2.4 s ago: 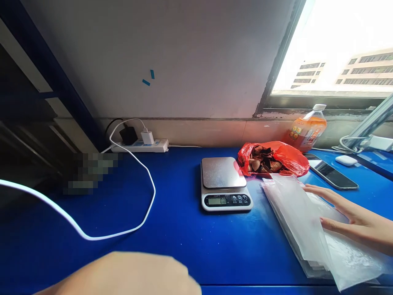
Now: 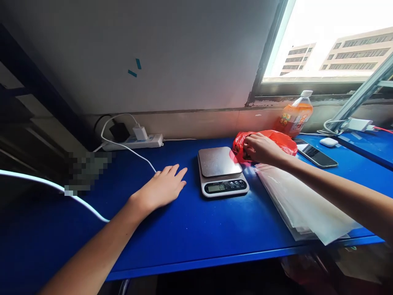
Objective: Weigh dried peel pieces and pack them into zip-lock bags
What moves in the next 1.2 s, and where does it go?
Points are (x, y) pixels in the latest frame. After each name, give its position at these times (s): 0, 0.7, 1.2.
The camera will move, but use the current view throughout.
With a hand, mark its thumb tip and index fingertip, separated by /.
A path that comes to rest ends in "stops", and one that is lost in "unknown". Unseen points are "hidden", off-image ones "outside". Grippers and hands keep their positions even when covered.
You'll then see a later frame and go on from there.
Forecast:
dried brown peel piece: hidden (229, 203) (217, 199)
left hand: (182, 183)/(186, 170) (193, 174)/(201, 166) (214, 198)/(220, 187)
right hand: (247, 149)/(245, 150) (240, 197)/(228, 196) (225, 194)/(220, 196)

